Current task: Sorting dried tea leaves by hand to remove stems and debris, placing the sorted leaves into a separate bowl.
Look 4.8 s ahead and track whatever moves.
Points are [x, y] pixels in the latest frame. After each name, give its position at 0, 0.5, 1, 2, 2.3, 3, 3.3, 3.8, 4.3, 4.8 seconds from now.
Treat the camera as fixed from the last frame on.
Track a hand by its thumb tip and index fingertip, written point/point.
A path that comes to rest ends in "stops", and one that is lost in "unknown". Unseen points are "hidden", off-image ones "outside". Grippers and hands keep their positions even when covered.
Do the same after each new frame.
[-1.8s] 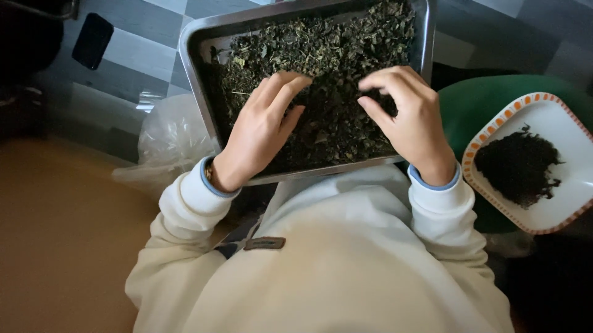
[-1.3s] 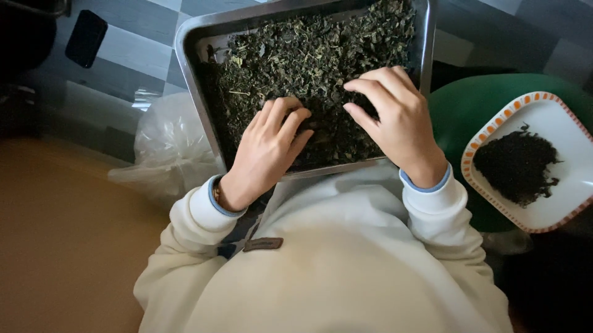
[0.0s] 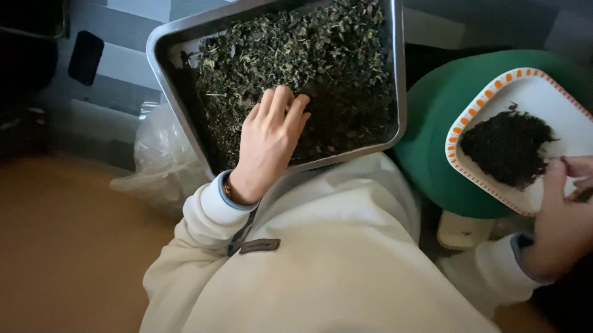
left hand: [306, 110]/[301, 103] [288, 108]/[302, 101] [297, 113]/[297, 101] [288, 107]/[289, 100] [258, 103]/[258, 92] [248, 102]/[250, 90] [248, 101]/[250, 89] [246, 93]/[247, 82] [249, 94]/[250, 85] [254, 94]/[254, 86]
right hand: [561, 165]/[565, 166] [439, 140]/[445, 141] [342, 115]/[350, 106] [315, 115]/[317, 108] [302, 115]/[302, 104] [302, 112]/[299, 102] [300, 109]/[296, 101] [302, 110]/[299, 101] [306, 110]/[303, 102] [297, 106]/[297, 101]

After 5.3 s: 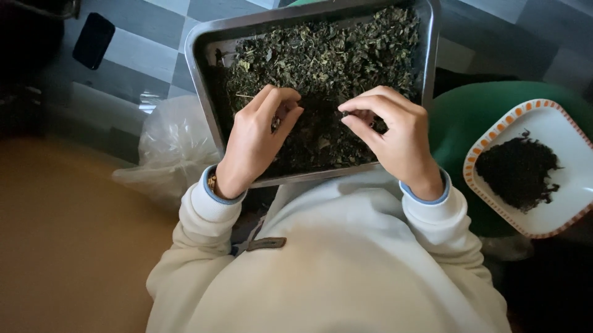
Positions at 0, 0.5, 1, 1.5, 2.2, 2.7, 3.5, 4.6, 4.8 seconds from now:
small dark tea fragment: [344, 113] [451, 130] hidden hidden hidden hidden hidden hidden hidden
left hand: [299, 105]/[297, 96] [313, 123]/[311, 106] [309, 125]/[314, 111] [308, 128]/[312, 111] [308, 130]/[312, 110] [308, 127]/[312, 109] [310, 115]/[310, 102] [316, 98]/[316, 90] [311, 103]/[312, 94]
right hand: [345, 113]/[343, 108] [456, 129]/[455, 126] [531, 157]/[542, 148] [368, 66]/[397, 18] [368, 74]/[354, 56] [374, 81]/[344, 64] [362, 90]/[357, 78] [338, 87]/[338, 88] [334, 88]/[339, 88]

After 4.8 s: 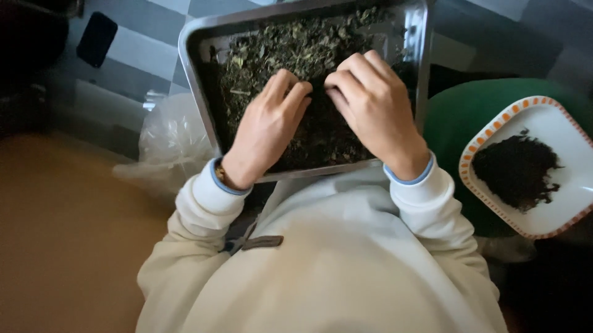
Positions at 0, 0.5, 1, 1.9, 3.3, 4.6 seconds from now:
dark tea leaf with stem: hidden [280, 93] [356, 114] hidden hidden hidden
left hand: [306, 97]/[306, 88] [275, 91]/[278, 88] [347, 118]/[351, 112] [333, 104]/[330, 107] [392, 164]/[382, 162] [332, 165]/[328, 146]
right hand: [328, 82]/[332, 83] [339, 79]/[341, 83] [381, 105]/[376, 107] [387, 79]/[385, 78] [568, 151]/[571, 146] [374, 72]/[374, 73]

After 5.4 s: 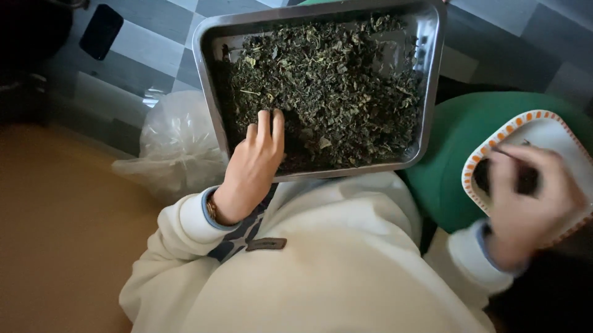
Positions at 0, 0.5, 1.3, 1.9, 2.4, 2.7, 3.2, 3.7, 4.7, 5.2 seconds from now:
left hand: [264, 142]/[277, 114] [245, 108]/[268, 96] [286, 102]/[283, 106] [323, 129]/[318, 126] [322, 132]/[318, 128] [323, 132]/[319, 129] [324, 134]/[322, 131] [334, 137]/[332, 136] [351, 143]/[350, 144] [328, 74]/[332, 80]
right hand: [506, 146]/[504, 153] [560, 182]/[556, 180] [459, 148]/[461, 147] [393, 114]/[395, 108] [403, 103]/[411, 96] [402, 106]/[406, 96] [400, 104]/[402, 97] [393, 111]/[397, 108] [358, 145]/[359, 143] [564, 191]/[563, 180]

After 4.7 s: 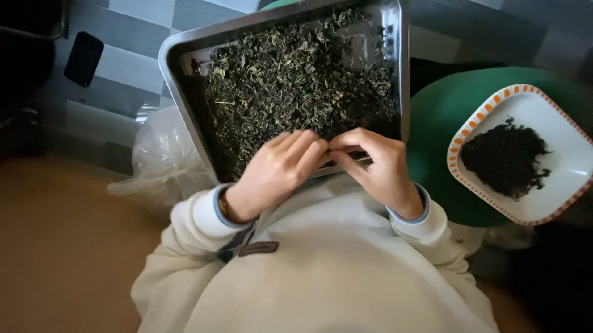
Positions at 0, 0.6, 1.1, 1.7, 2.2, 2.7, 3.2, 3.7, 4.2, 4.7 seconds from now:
left hand: [323, 145]/[322, 146] [294, 78]/[298, 84] [292, 90]/[300, 84] [323, 154]/[317, 144] [325, 152]/[317, 162] [278, 164]/[250, 152] [263, 180]/[231, 146] [279, 156]/[264, 114] [300, 141]/[283, 75] [303, 126]/[286, 67]
right hand: [332, 147]/[331, 144] [550, 168]/[548, 157] [534, 162]/[538, 155] [325, 142]/[321, 139] [343, 151]/[340, 148] unknown

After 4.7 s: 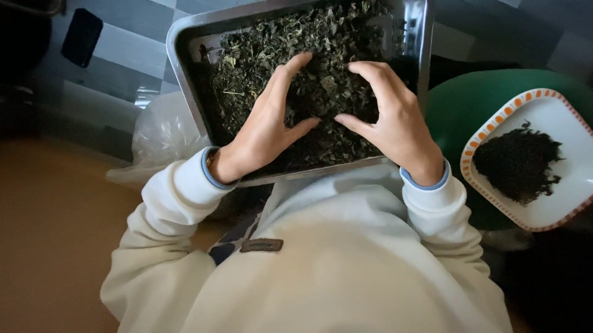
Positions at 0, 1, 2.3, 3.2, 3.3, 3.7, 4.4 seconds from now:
left hand: [319, 120]/[307, 56] [301, 127]/[298, 99] [293, 90]/[294, 82] [331, 134]/[347, 110] [331, 144]/[341, 121] [328, 147]/[335, 126] [329, 149]/[332, 133]
right hand: [339, 114]/[351, 67] [341, 111]/[352, 95] [369, 99]/[375, 100] [525, 157]/[528, 154] [425, 135]/[431, 127] [367, 95]/[364, 85] [367, 88]/[364, 86]

